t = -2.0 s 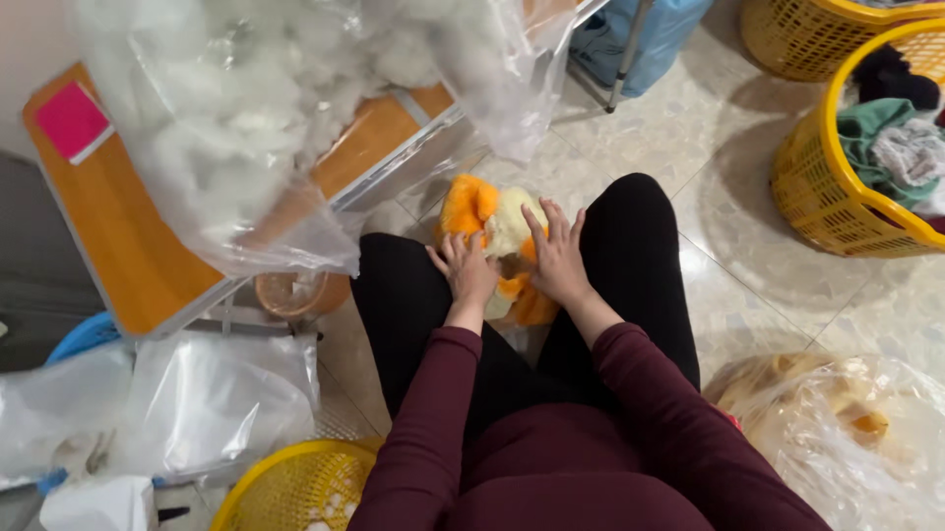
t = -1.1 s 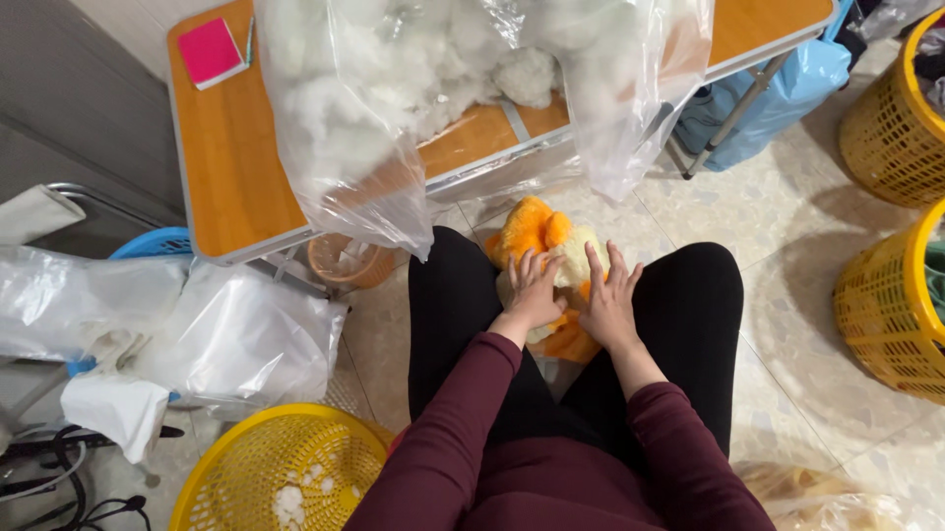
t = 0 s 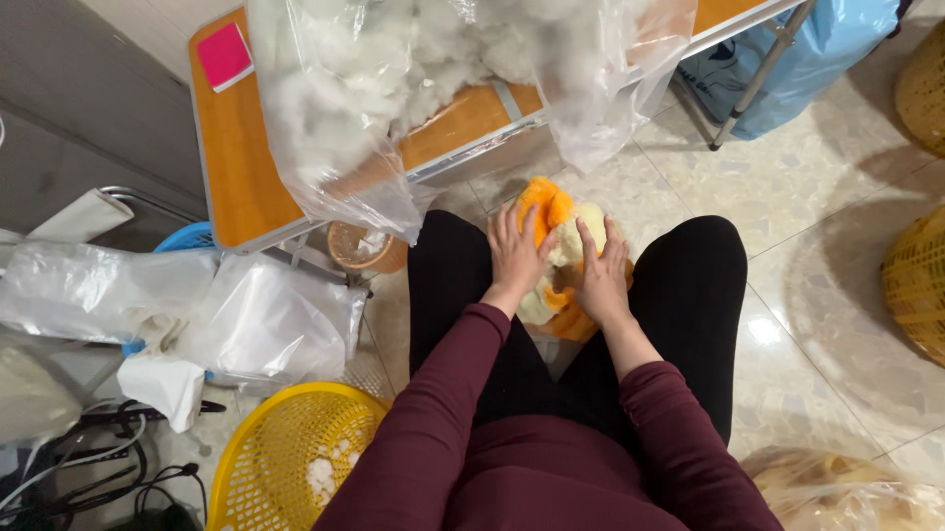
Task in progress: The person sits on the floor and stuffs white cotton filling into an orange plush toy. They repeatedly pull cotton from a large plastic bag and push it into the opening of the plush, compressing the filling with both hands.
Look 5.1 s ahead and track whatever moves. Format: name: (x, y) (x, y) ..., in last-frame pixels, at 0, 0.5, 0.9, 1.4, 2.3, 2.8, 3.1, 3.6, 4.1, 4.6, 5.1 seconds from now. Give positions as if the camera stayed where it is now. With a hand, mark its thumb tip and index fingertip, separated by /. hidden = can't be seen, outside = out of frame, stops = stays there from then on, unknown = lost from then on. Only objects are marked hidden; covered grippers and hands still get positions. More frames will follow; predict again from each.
orange and cream plush toy: (561, 257) (562, 245) (569, 242) (567, 234) (567, 238) (565, 241) (563, 243) (563, 239) stops
clump of white cotton filling: (509, 55) (509, 55) (527, 45) (509, 96) (551, 230) (586, 255) (585, 270) (573, 261) (561, 251) hidden hidden
left hand: (553, 236)/(534, 204) (551, 123)/(530, 78) (549, 92)/(532, 60) (523, 141)/(496, 115) (537, 243)/(545, 226) (593, 258)/(590, 248) (575, 281)/(589, 258) (582, 256)/(579, 212) (550, 230)/(546, 205) (544, 241)/(549, 206) (544, 221)/(529, 210)
right hand: (571, 283)/(581, 220) (583, 279)/(590, 213) (579, 283)/(590, 212) (585, 279)/(593, 209) (581, 272)/(614, 208) (593, 262)/(619, 210) (599, 268)/(623, 210) (572, 281)/(572, 222) (585, 260)/(612, 203) (562, 289)/(556, 226) (564, 270)/(576, 212)

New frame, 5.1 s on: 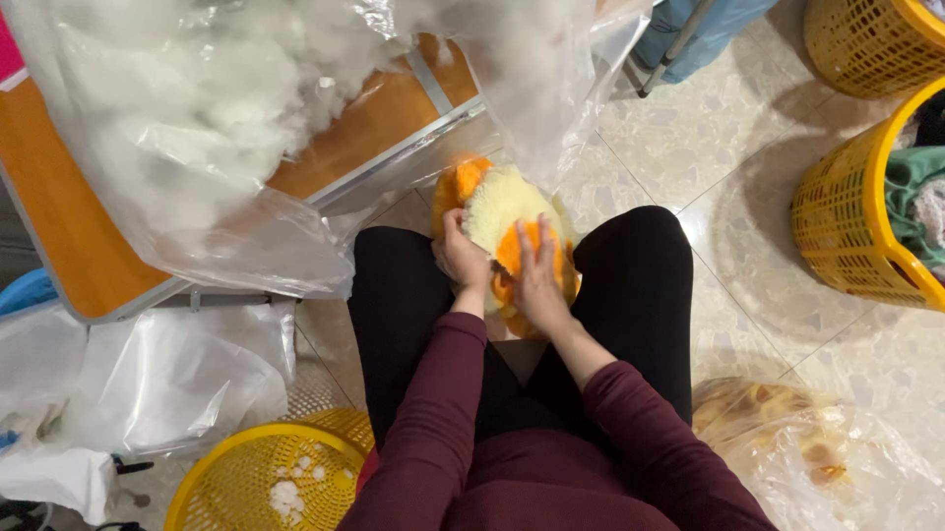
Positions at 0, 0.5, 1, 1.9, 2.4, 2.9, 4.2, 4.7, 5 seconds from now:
clump of white cotton filling: hidden hidden hidden hidden hidden (480, 104) (529, 241) (529, 261) (515, 269)
left hand: (484, 223)/(465, 214) (503, 250)/(496, 220) (487, 237)/(477, 223) (485, 179)/(480, 160) (549, 53)/(507, 17) (471, 137)/(462, 109) (522, 252)/(515, 213) (506, 272)/(522, 250) (509, 289)/(513, 276)
right hand: (517, 279)/(522, 220) (537, 272)/(545, 206) (523, 287)/(517, 221) (538, 270)/(536, 212) (542, 271)/(538, 214) (537, 272)/(555, 209) (540, 279)/(550, 211) (543, 275)/(578, 214) (523, 278)/(549, 218)

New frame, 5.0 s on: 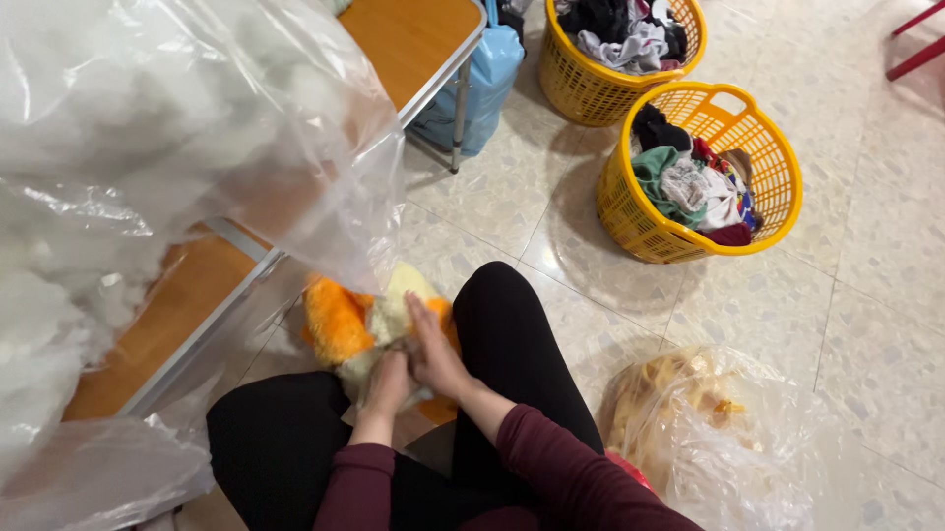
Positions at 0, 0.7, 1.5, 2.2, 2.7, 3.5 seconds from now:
clump of white cotton filling: (402, 348) (395, 346) (395, 329) hidden hidden hidden
left hand: (407, 367)/(406, 352) (407, 369)/(381, 329) (402, 352)/(378, 326) (396, 346)/(360, 321) (378, 345)/(345, 317) (390, 350)/(348, 322)
right hand: (410, 355)/(408, 292) (418, 360)/(413, 286) (420, 349)/(412, 280) (401, 345)/(392, 287) (407, 394)/(371, 333) (412, 395)/(373, 339)

